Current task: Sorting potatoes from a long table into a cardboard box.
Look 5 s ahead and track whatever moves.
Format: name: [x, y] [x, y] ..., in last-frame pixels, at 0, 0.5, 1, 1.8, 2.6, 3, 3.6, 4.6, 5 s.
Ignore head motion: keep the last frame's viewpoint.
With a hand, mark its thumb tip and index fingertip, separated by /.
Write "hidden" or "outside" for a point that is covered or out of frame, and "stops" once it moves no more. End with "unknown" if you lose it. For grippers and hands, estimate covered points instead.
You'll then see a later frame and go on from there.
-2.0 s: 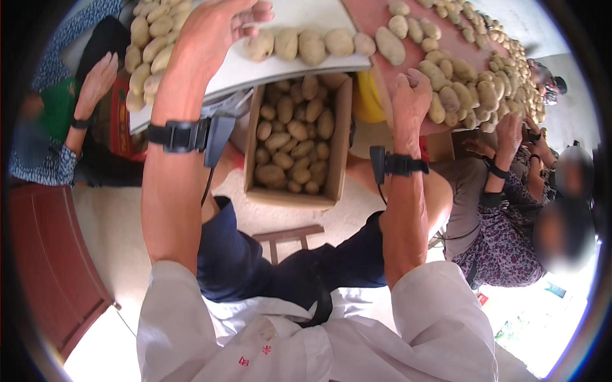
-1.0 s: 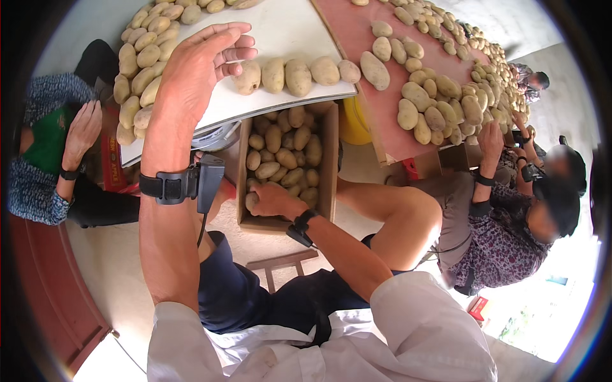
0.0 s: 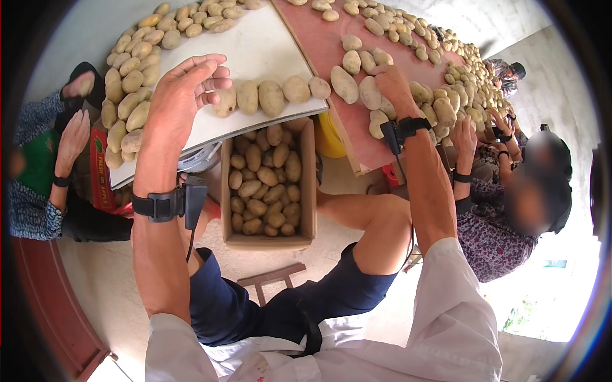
long yellow potato: hidden hidden hidden [245, 158] [350, 114] stops
oblong yellow potato: hidden hidden hidden hidden hidden hidden [265, 225] [273, 224] [310, 149]
oval yellow potato: hidden hidden hidden hidden hidden hidden hidden [267, 208] [330, 131]
right hand: [370, 75]/[367, 73] [362, 88]/[361, 82] [271, 192]/[267, 186] [240, 159]/[255, 148] [349, 127]/[362, 111] [355, 131]/[366, 115] [269, 223]/[270, 217] [274, 220]/[263, 206] [322, 150]/[322, 125]

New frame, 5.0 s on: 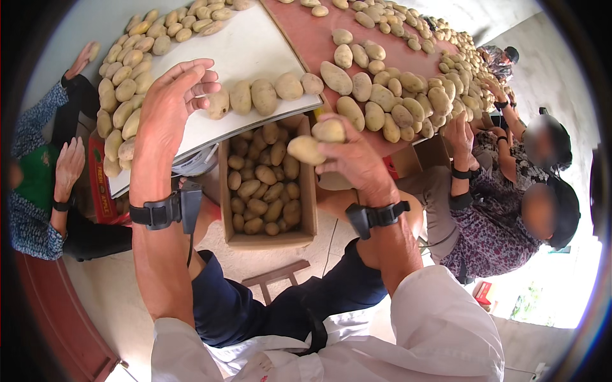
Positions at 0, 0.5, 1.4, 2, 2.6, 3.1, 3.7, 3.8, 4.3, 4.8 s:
oblong yellow potato: [307, 150] [392, 129] [371, 137] [373, 139] [366, 145] stops
oval yellow potato: [328, 130] [399, 95] [401, 118] stops
pair of yellow potatoes: hidden hidden hidden hidden hidden hidden [261, 148] [263, 164] [261, 183] [288, 119]
left hand: [200, 66]/[211, 66] [202, 68]/[213, 66] [198, 68]/[209, 66] [202, 68]/[212, 66] [203, 60]/[213, 63] [195, 69]/[206, 69] [187, 77]/[201, 76] [189, 76]/[204, 74] [186, 78]/[202, 74] [184, 86]/[196, 83]
right hand: [320, 150]/[320, 124] [386, 100]/[393, 84] [366, 143]/[376, 133] [369, 151]/[382, 138] [374, 157]/[384, 153] [274, 159]/[285, 147] [257, 146]/[268, 139] [261, 158]/[269, 145] [257, 186]/[270, 173] [291, 108]/[294, 94]

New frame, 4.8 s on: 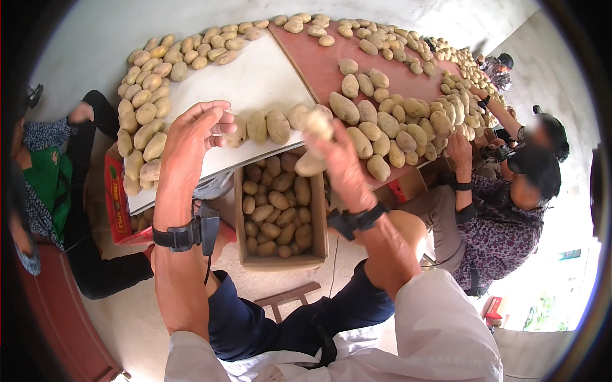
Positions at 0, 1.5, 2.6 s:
pair of yellow potatoes: [315, 140] [368, 111] [354, 107]
left hand: [217, 108]/[226, 107] [212, 107]/[222, 105] [206, 96]/[215, 92]
right hand: [311, 134]/[312, 122] [370, 102]/[375, 104] [277, 205]/[280, 201]

